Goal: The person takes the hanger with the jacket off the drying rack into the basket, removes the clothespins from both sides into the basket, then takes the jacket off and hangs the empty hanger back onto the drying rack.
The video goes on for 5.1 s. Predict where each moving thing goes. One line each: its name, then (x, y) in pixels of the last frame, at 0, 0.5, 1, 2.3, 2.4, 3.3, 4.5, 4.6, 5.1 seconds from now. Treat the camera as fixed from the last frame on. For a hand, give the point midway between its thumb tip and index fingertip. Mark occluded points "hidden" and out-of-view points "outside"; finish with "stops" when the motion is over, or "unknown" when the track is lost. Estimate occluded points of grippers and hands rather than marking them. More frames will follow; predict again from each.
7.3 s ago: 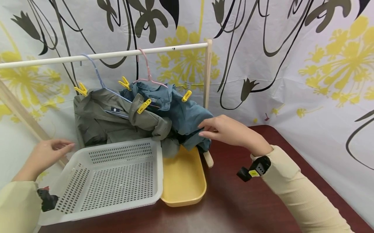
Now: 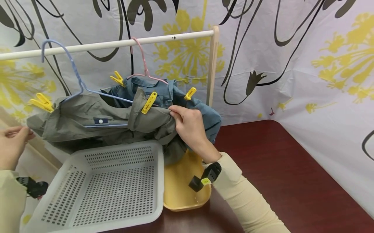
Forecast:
grey jacket: (108, 123) (108, 125) (108, 130) (112, 150) (111, 151) (117, 157) stops
blue hanger: (84, 93) (84, 97) (87, 103) (102, 132) (103, 135) (114, 151) (117, 152) stops
yellow clothespin: (150, 102) (149, 107) (150, 114) (149, 141) (149, 143) (153, 157) (155, 160) stops
yellow clothespin: (43, 103) (43, 108) (44, 114) (59, 141) (61, 144) (77, 158) (80, 159) stops
left hand: (31, 128) (34, 126) (33, 137) (43, 161) (44, 162) (57, 180) stops
right hand: (173, 110) (172, 115) (172, 122) (168, 148) (168, 150) (168, 163) (168, 157) (166, 154) (158, 153)

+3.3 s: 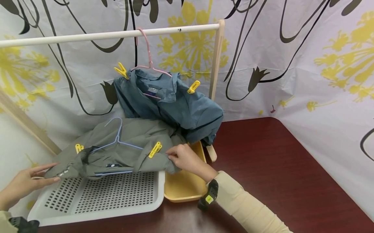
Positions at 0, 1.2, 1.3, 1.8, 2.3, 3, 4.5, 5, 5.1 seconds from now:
right hand: (170, 156) (170, 150) (168, 148) (160, 146) (163, 149) (166, 150) (160, 149) stops

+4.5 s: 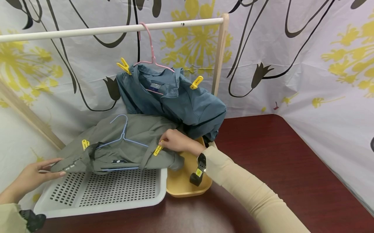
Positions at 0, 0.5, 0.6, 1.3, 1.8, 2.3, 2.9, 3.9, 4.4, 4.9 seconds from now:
yellow clothespin: (158, 150) (158, 149) (158, 148) (158, 142) (161, 141) (167, 141) (175, 144) (186, 148) (186, 152) (186, 156)
right hand: (162, 145) (161, 142) (161, 142) (163, 137) (167, 136) (172, 137) (180, 140) (190, 143) (188, 146) (190, 150)

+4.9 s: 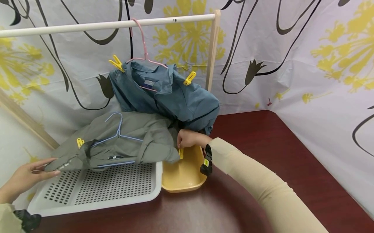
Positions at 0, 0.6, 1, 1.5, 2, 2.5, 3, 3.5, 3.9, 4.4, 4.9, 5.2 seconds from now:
yellow clothespin: (181, 153) (179, 160) (179, 163) stops
right hand: (185, 147) (185, 150) (183, 153) (185, 153) (184, 154) (183, 153) (185, 151) (181, 143) (176, 139) (166, 138) (153, 138) (148, 140)

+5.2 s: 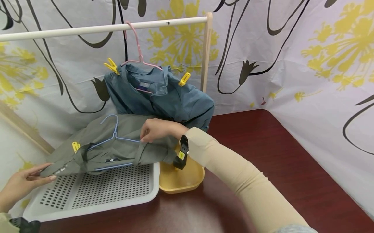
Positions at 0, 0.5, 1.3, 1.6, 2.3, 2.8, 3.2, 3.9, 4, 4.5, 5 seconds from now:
grey jacket: (116, 144) (116, 144) (116, 144) (116, 146) (115, 149) (115, 150) (114, 149) (109, 150) (108, 150) (128, 131) (127, 134)
right hand: (144, 141) (137, 144) (130, 145) (124, 144) (107, 143) (99, 147) (92, 146) (79, 143) (77, 141) (72, 144) (76, 148)

